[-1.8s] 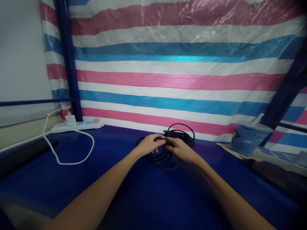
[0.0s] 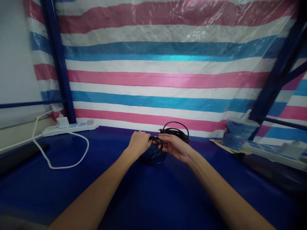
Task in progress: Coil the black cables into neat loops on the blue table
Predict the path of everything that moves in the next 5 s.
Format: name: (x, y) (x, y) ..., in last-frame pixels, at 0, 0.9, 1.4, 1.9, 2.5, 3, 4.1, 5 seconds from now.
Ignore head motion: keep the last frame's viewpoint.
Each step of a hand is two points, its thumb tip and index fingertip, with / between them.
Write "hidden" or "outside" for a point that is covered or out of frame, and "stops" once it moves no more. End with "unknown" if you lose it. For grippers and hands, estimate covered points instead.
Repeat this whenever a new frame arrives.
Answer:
black cable: (153, 151) (161, 150) (150, 134) (158, 148) (159, 142) (162, 141) (167, 138) (160, 149)
left hand: (152, 140)/(148, 140) (157, 137)/(159, 133) (146, 131)/(146, 127) (157, 133)/(156, 133) (148, 131)/(151, 130) (150, 126)/(154, 133) (154, 127)/(157, 135) (157, 129)/(164, 126)
right hand: (158, 136)/(158, 137) (159, 136)/(161, 142) (144, 146)/(143, 138) (163, 126)/(163, 135) (162, 132)/(163, 132) (166, 126)/(172, 131) (174, 127)/(173, 130) (165, 135)/(167, 119)

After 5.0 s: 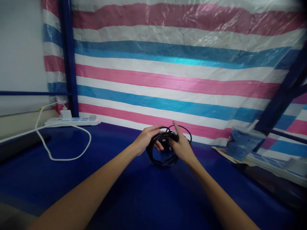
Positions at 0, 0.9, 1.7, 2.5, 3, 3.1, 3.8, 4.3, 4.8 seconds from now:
black cable: (163, 151) (181, 155) hidden (124, 130) stops
black cable: hidden hidden (178, 136) (178, 136) (178, 139) (178, 137) (160, 138) (163, 134) (160, 142)
left hand: (162, 130)/(168, 128) (179, 153)/(179, 147) unknown
right hand: (168, 137)/(172, 122) (167, 133)/(165, 136) (155, 144)/(151, 142) (153, 150)/(146, 150) (191, 137)/(192, 135) (190, 135)/(190, 132) (166, 137)/(159, 132) (158, 135)/(157, 143) (150, 144)/(153, 154)

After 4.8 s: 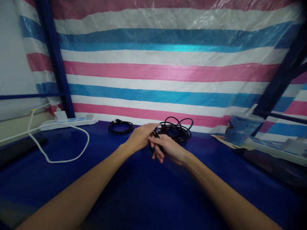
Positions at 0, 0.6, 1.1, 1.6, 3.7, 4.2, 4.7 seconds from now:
black cable: (158, 135) (153, 133) (149, 136) (141, 138) (153, 137) (157, 135) (156, 136)
left hand: (151, 134)/(160, 125) (152, 135)/(153, 139) (150, 128)/(152, 133) (147, 129)/(148, 131) (153, 128)/(153, 128) (152, 123)/(153, 124) unknown
right hand: (148, 138)/(152, 148) (149, 139)/(148, 144) (145, 150)/(146, 144) (137, 156)/(138, 147) (155, 133)/(159, 119) (161, 130)/(162, 132) (160, 132)/(157, 124)

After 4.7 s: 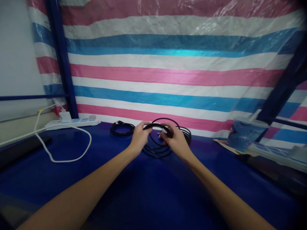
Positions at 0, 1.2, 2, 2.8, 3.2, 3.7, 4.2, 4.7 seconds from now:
black cable: (158, 139) (152, 142) (152, 139) (150, 139) (176, 144) (124, 122) (125, 127) (123, 127)
right hand: (162, 135)/(159, 127) (164, 131)/(165, 132) (160, 131)/(156, 132) (157, 135)/(154, 133) (169, 134)/(169, 132) (131, 118)/(132, 120) (136, 119)/(136, 121) (196, 125)/(195, 126)

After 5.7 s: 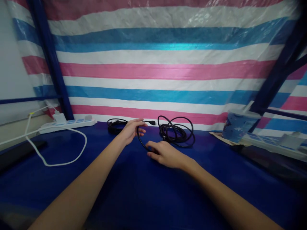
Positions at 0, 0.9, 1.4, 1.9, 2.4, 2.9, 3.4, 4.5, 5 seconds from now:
black cable: (161, 132) (159, 136) (158, 138) (161, 136) (151, 137) (154, 139) (155, 132) (163, 132) (159, 130)
left hand: (144, 121)/(145, 119) (154, 122)/(155, 117) (148, 123)/(146, 128) (151, 128)/(150, 122) (146, 122)/(146, 126) (153, 134)/(151, 140) (156, 137)/(153, 144) (157, 121)/(153, 126) (155, 123)/(152, 121)
right hand: (148, 154)/(148, 153) (152, 139)/(153, 141) (154, 139)/(157, 140) (157, 129)/(156, 137) (146, 147)/(151, 151) (148, 143)/(151, 147) (147, 136)/(149, 141) (166, 124)/(164, 120) (161, 124)/(159, 124)

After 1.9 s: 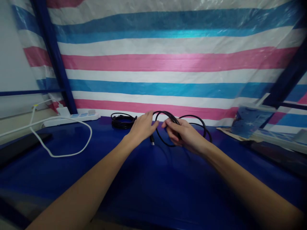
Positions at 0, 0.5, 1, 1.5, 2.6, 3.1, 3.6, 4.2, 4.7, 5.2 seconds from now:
black cable: (167, 128) (157, 130) (161, 132) (161, 125) (170, 124) (167, 121) (157, 114) (163, 110) (170, 121) (170, 126)
left hand: (157, 120)/(155, 115) (151, 115)/(151, 119) (159, 127)/(157, 133) (162, 130)/(159, 137) (165, 111)/(160, 117) (163, 114)/(160, 112) (149, 106)/(147, 108) (154, 110)/(154, 108) (164, 123)/(166, 121) (175, 122)/(175, 123)
right hand: (165, 120)/(164, 128) (153, 139)/(159, 144) (156, 134)/(158, 139) (155, 128)/(156, 133) (174, 116)/(171, 112) (170, 115)/(166, 116) (171, 125)/(167, 118) (166, 111)/(163, 122) (177, 111)/(178, 115) (173, 116)/(179, 124)

